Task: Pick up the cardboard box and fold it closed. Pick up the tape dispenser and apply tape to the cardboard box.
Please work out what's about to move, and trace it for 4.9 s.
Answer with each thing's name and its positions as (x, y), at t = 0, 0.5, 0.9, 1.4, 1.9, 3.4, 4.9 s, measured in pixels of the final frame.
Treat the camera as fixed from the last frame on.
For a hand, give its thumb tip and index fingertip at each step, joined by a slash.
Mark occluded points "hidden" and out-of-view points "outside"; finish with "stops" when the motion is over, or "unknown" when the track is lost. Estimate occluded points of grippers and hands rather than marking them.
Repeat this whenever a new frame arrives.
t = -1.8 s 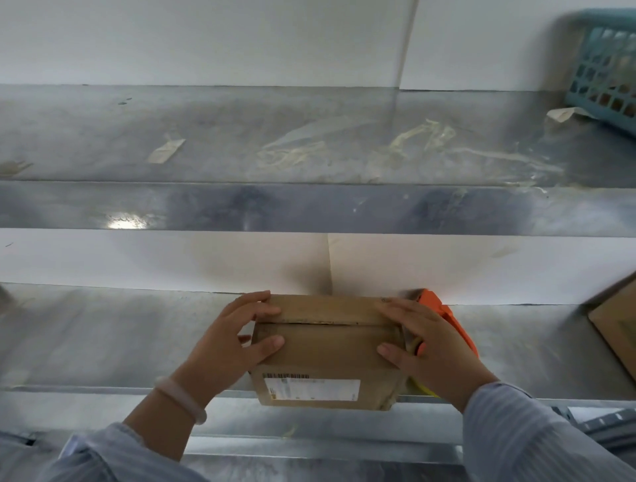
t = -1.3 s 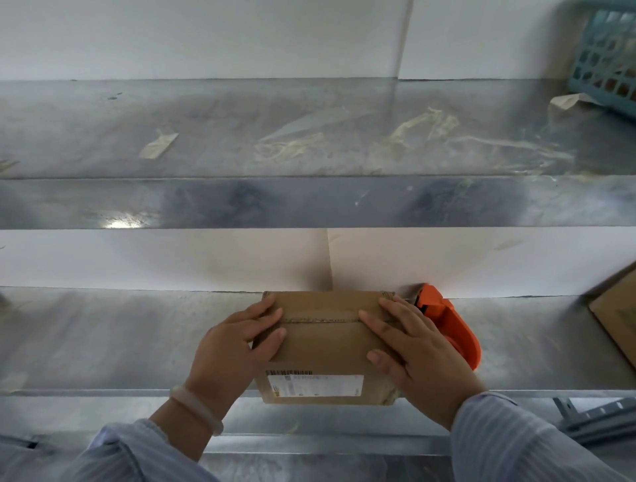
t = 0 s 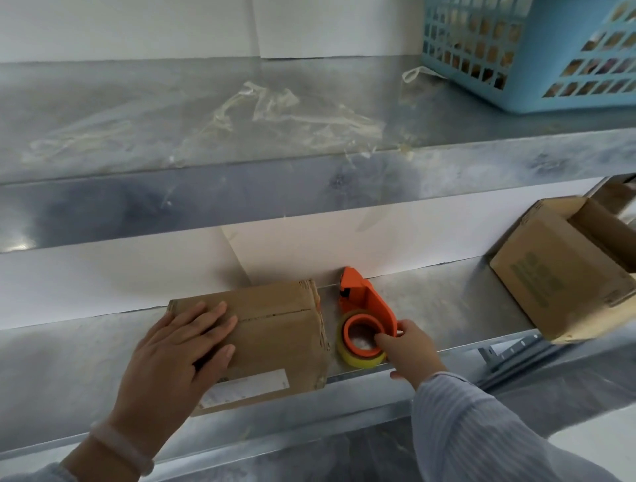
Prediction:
small brown cardboard box with white label: (253, 341) (254, 344) (254, 347) (253, 349) (250, 353) (250, 345) (207, 360)
orange tape dispenser with tape roll: (365, 320) (367, 345) (360, 353) (356, 358) (357, 359) (267, 277) (235, 311)
left hand: (229, 344)/(233, 320) (228, 343)/(233, 320) (229, 342)/(233, 317) (228, 341)/(233, 318) (229, 342)/(234, 319) (229, 320)/(232, 318) (179, 278)/(203, 276)
right hand: (373, 334)/(384, 327) (392, 339)/(378, 354) (381, 352)/(366, 357) (375, 348)/(365, 335) (374, 345)/(362, 331) (296, 261)/(268, 254) (270, 312)/(251, 293)

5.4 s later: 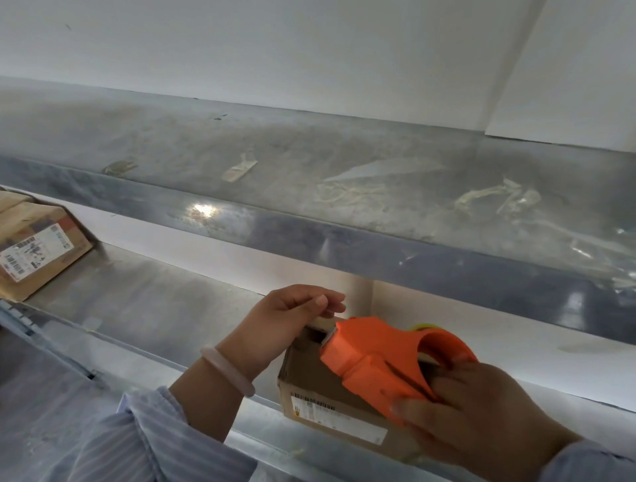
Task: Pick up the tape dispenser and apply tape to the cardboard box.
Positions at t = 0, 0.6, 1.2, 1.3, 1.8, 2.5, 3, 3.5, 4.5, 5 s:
orange tape dispenser with tape roll: (393, 365) (389, 386) (389, 375) (389, 375) (388, 356) (406, 359) (410, 356) (421, 353) (413, 333) (399, 344)
left hand: (324, 296)/(343, 296) (352, 338)/(373, 345) (368, 330)/(384, 342) (364, 331)/(377, 341) (342, 300)/(353, 303) (307, 283)/(314, 281) (327, 298)/(327, 299) (319, 286)/(320, 285) (317, 306)/(318, 307) (311, 306)/(315, 308)
right hand: (403, 422)/(385, 399) (410, 437)/(381, 428) (411, 427)/(387, 420) (412, 427)/(387, 420) (400, 399)/(384, 362) (432, 388)/(413, 355) (434, 383)/(412, 349) (451, 389)/(419, 337) (420, 335)/(415, 309) (400, 337)/(396, 317)

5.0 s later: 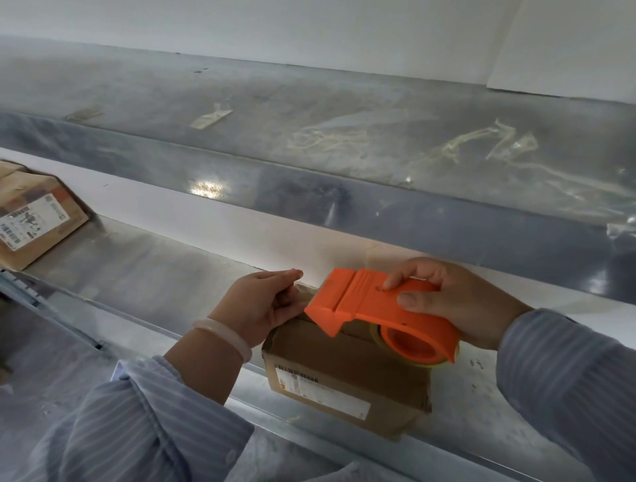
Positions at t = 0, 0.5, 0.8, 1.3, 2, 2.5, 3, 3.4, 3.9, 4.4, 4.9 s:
small brown cardboard box with white label: (343, 364) (343, 364) (343, 364) (343, 364) (343, 364) (338, 363) (337, 365) (340, 358) (348, 356) (360, 356) (367, 356)
orange tape dispenser with tape roll: (386, 311) (376, 319) (366, 319) (361, 320) (357, 320) (358, 320) (375, 326) (414, 337) (467, 362) (526, 379) (527, 393)
left hand: (301, 275)/(306, 278) (281, 282)/(286, 288) (267, 288)/(272, 294) (262, 314)/(267, 317) (275, 332)/(277, 326) (301, 377)/(326, 283) (304, 375)/(322, 283) stops
right hand: (387, 304)/(384, 284) (393, 315)/(372, 290) (370, 311)/(363, 292) (360, 313)/(358, 295) (362, 318)/(355, 298) (364, 317)/(352, 296) (381, 323)/(370, 301) (411, 343)/(410, 314) (512, 380)/(462, 343) (581, 404)/(526, 360) (534, 397)/(522, 370)

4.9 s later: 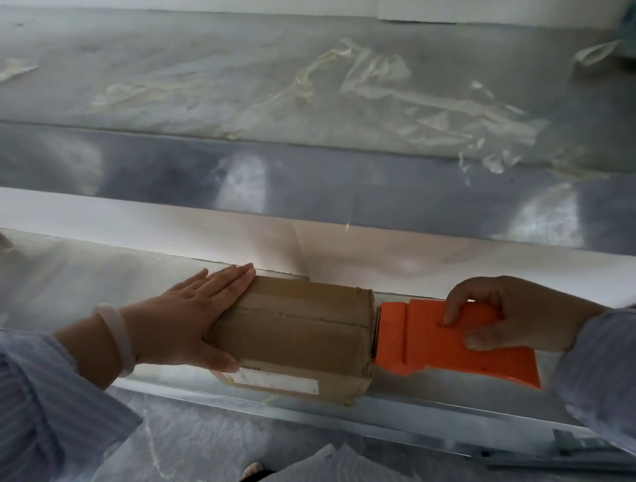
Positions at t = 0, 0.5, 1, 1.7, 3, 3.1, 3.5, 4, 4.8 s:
small brown cardboard box with white label: (293, 336) (296, 333) (301, 330) (298, 326) (298, 326) (299, 328) (300, 333) (302, 334) (308, 336)
orange tape dispenser with tape roll: (454, 340) (459, 349) (477, 355) (461, 358) (472, 353) (462, 354) (463, 355) (480, 355) (492, 357)
left hand: (246, 362)/(255, 264) (359, 352)/(367, 284) (359, 349)/(368, 282) (359, 350)/(366, 284) (361, 348)/(366, 288) (361, 348)/(365, 287) stops
right hand: (460, 343)/(448, 319) (465, 350)/(451, 324) (507, 370)/(468, 332) (445, 339)/(438, 323) (453, 354)/(455, 341) (449, 367)/(437, 332) (460, 387)/(451, 338) (489, 340)/(487, 327) (556, 353)/(535, 372)

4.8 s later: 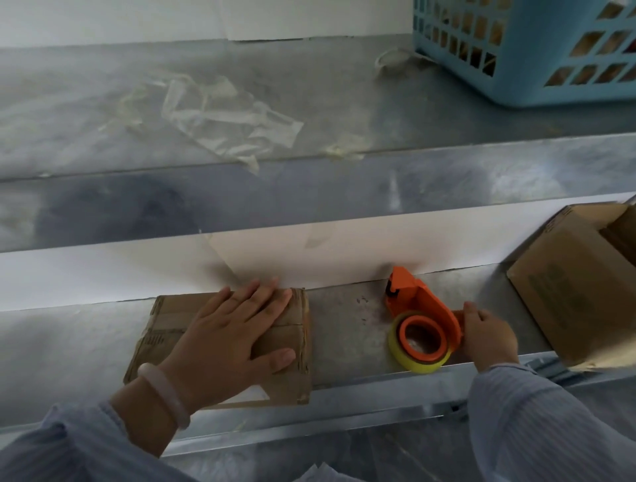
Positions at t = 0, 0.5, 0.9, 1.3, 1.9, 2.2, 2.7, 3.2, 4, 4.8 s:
small brown cardboard box with white label: (225, 346) (226, 348) (236, 345) (239, 348) (247, 347) (245, 346) (238, 344) (240, 344) (237, 347) (192, 355)
left hand: (290, 349)/(290, 284) (294, 346)/(285, 289) (245, 293)/(250, 258) (217, 320)/(189, 286) (195, 313)/(162, 270) (172, 317)/(162, 283) (200, 367)/(223, 329) (189, 372)/(193, 324) (170, 354)/(163, 310) (130, 471)/(138, 362)
right hand: (469, 302)/(458, 323) (293, 348)/(303, 296) (297, 323)/(303, 300) (237, 310)/(306, 278) (269, 309)/(316, 294) (293, 306)/(285, 312) (214, 362)/(227, 323) (245, 355)/(267, 323) (272, 340)/(292, 295) (174, 410)/(211, 391)

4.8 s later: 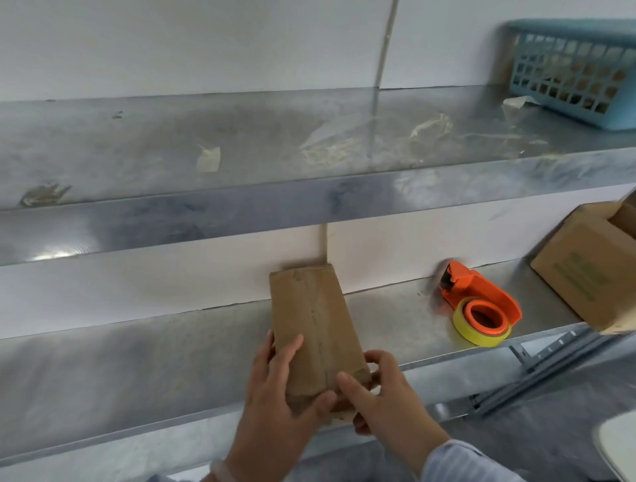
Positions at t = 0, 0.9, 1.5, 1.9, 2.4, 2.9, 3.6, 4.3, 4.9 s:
orange tape dispenser with tape roll: (480, 305) (478, 304) (463, 314) (458, 334) (458, 340) (486, 300) (537, 291) (489, 339) (482, 375)
left hand: (340, 409)/(303, 335) (350, 320)/(327, 293) (482, 337)/(458, 304) (447, 348)/(437, 325) (446, 354)/(431, 327) (521, 335)/(470, 299) (476, 303)/(451, 277) (444, 282)/(447, 285) (331, 332)/(342, 335)
right hand: (335, 373)/(356, 358) (488, 326)/(501, 316) (466, 338)/(478, 328) (459, 353)/(464, 349) (486, 343)/(460, 343) (510, 301)/(475, 291) (581, 310)/(523, 257) (524, 382)/(509, 355) (518, 404)/(474, 371)

